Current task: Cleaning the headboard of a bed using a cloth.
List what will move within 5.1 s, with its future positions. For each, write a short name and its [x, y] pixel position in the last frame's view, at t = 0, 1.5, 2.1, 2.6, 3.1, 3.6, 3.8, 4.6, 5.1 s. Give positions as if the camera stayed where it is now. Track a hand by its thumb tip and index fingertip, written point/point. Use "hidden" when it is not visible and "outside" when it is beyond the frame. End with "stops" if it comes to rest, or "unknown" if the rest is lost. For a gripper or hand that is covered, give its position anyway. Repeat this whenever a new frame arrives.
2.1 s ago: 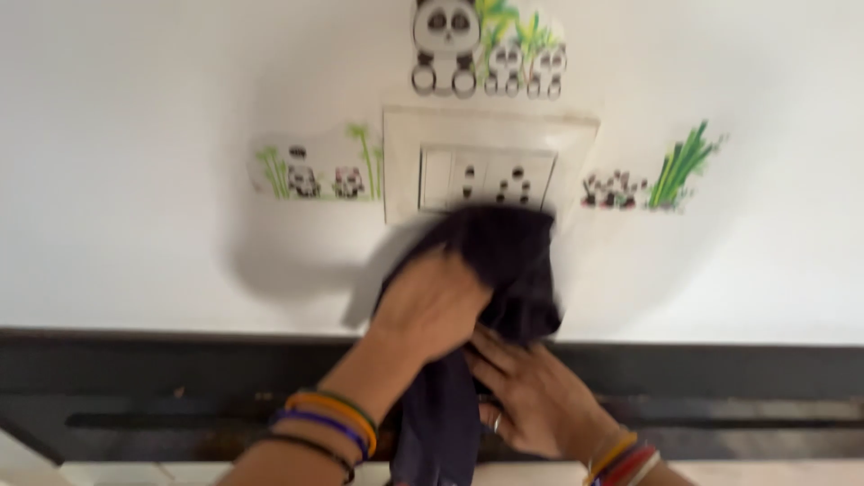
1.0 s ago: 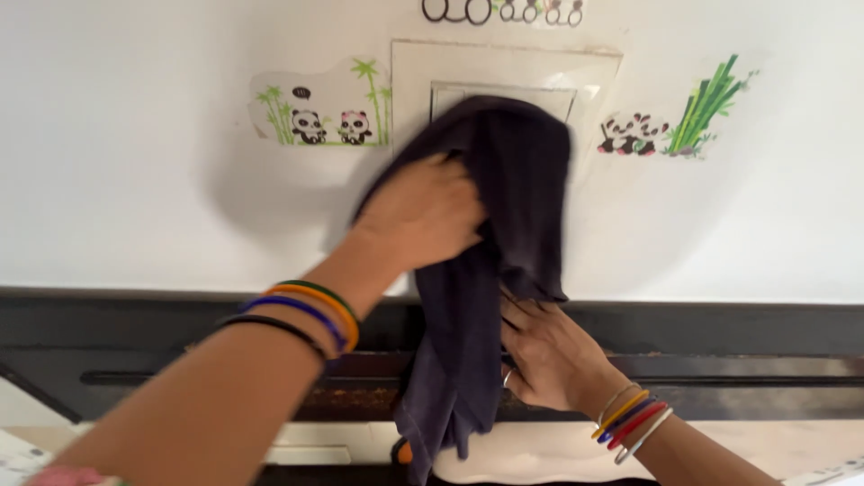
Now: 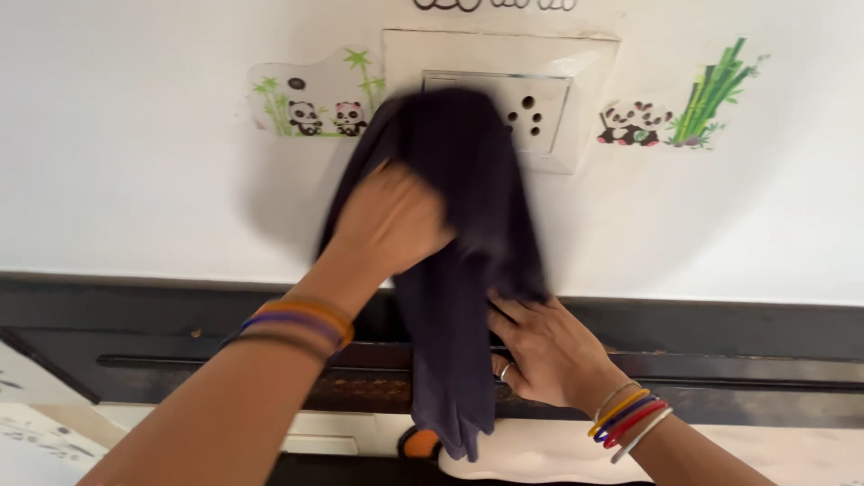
dark purple cloth: [452, 243] [440, 233] [436, 281] [385, 315] [285, 215] [284, 224] [341, 199] [339, 189] [454, 57]
left hand: [452, 225]/[431, 192] [445, 222]/[419, 178] [417, 279]/[407, 266] [388, 283]/[370, 260] [351, 89]/outside [363, 92]/[364, 14] [447, 112]/[439, 18] [456, 87]/[466, 7] [485, 151]/[512, 88]
right hand: [494, 360]/[481, 310] [461, 368]/[459, 314] [469, 322]/[477, 288] [422, 178]/[429, 182] [471, 150]/outside [462, 142]/outside [479, 134]/outside [486, 142]/outside [498, 164]/outside

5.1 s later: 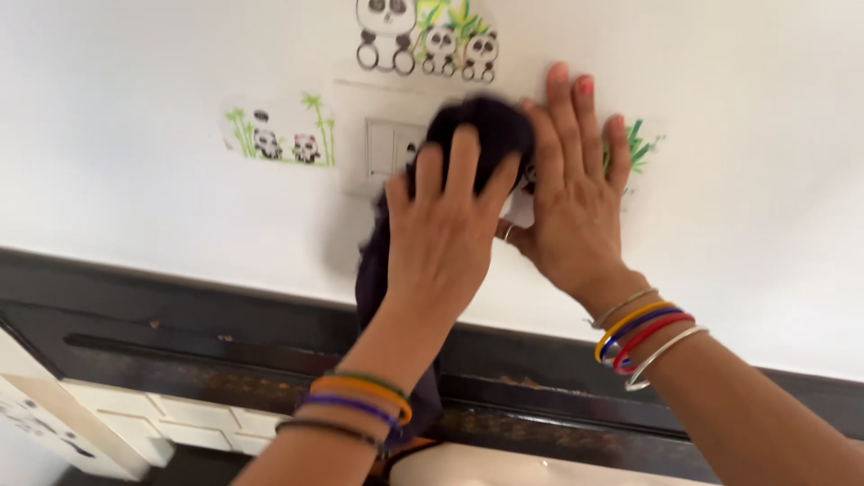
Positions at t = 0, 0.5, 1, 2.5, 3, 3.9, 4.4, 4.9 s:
dark purple cloth: [466, 135] [469, 197] [457, 197] outside outside outside outside outside
left hand: [483, 211]/[510, 164] [470, 237]/[499, 201] [449, 231]/[475, 200] [530, 49]/outside [383, 23]/outside outside [523, 19]/outside [506, 59]/outside
right hand: [495, 221]/[534, 101] [492, 246]/[527, 102] [482, 212]/[506, 73] [537, 71]/outside [552, 71]/outside [558, 83]/outside [599, 111]/outside [598, 106]/outside

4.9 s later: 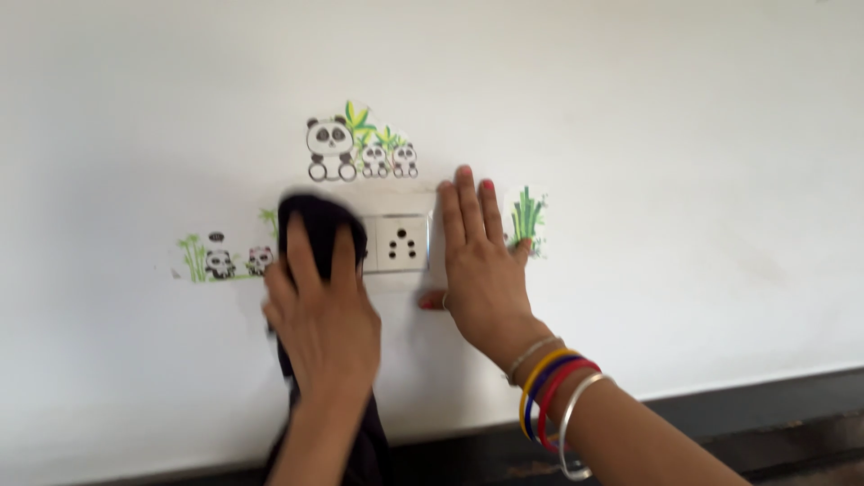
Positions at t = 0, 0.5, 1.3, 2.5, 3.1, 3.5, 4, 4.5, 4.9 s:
dark purple cloth: [321, 236] [315, 230] [316, 296] [374, 292] [362, 253] [332, 251] [319, 242] [316, 231] [276, 325]
left hand: [359, 279]/[347, 236] [355, 265]/[337, 223] [343, 336]/[336, 286] [385, 330]/[392, 299] [378, 307]/[380, 285] [350, 302]/[352, 272] [329, 292]/[333, 264] [330, 286]/[332, 254] [281, 351]/[284, 298]
right hand: [436, 300]/[450, 180] [436, 300]/[449, 184] [430, 305]/[444, 192] [420, 310]/[436, 192] [416, 309]/[431, 192] [420, 303]/[429, 186] [417, 304]/[433, 188] [412, 309]/[434, 192] [399, 312]/[426, 197]

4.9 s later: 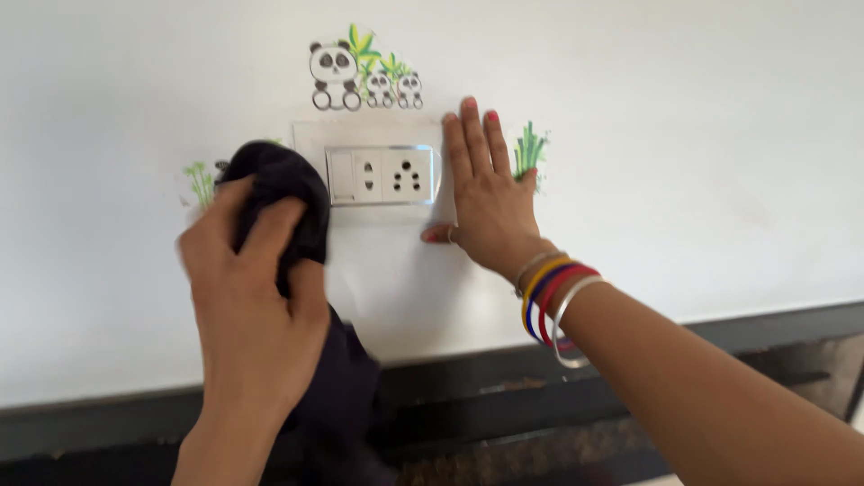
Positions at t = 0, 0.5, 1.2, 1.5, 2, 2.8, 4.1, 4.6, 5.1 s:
dark purple cloth: [304, 243] [275, 457] [459, 419] [324, 446] [385, 425] outside outside outside outside
left hand: [312, 271]/[310, 214] [407, 386]/[390, 381] [458, 446]/[428, 380] [308, 480]/[277, 397] [397, 471]/[358, 395] outside/[40, 468] outside outside outside
right hand: [426, 244]/[452, 113] [501, 371]/[485, 355] [491, 383]/[494, 358] [469, 404]/[483, 353] [440, 407]/[455, 362] outside/[66, 450] outside/[62, 455] outside/[62, 462] outside/[90, 450]

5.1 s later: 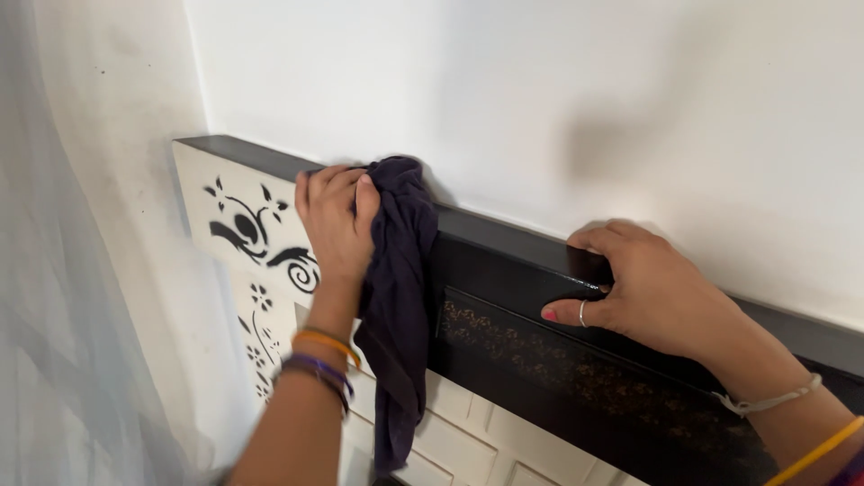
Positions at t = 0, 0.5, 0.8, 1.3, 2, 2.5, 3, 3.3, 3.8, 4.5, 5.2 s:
dark purple cloth: [398, 270] [448, 278] [438, 292] [348, 254] [275, 235] [327, 278] [417, 303] [382, 277] [257, 262] [240, 283] [366, 321]
left hand: [377, 185]/[377, 186] [514, 269]/[413, 274] [406, 217]/[342, 241] [301, 162]/[252, 172] [235, 148]/[187, 173] [269, 207]/[255, 262] [364, 245]/[332, 296] [341, 199]/[290, 238] [194, 174]/[168, 215] [181, 218]/[191, 218] [316, 256]/[322, 288]
right hand: [540, 318]/[573, 252] [550, 329]/[586, 257] [555, 329]/[591, 259] [574, 320]/[614, 255] [602, 322]/[627, 257] [566, 315]/[603, 254] [563, 304]/[598, 243] [563, 311]/[597, 248] [580, 323]/[607, 255] [529, 302]/[569, 241] [495, 289]/[533, 233]

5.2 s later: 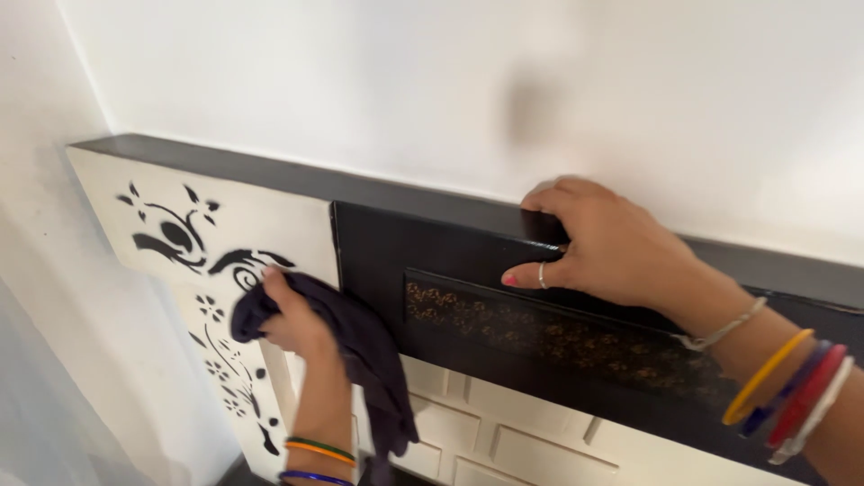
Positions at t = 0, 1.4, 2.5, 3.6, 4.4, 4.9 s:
dark purple cloth: [344, 331] [599, 446] [445, 269] [472, 265] outside [558, 310]
left hand: [270, 267]/[284, 300] [623, 428]/[570, 421] [418, 219]/[416, 237] [502, 264]/[408, 232] [733, 484]/[697, 455] [641, 270]/[563, 218]
right hand: [502, 284]/[532, 208] [501, 296]/[532, 234] [513, 324]/[542, 210] [528, 287]/[548, 215] [615, 311]/[620, 238] [627, 302]/[612, 245]

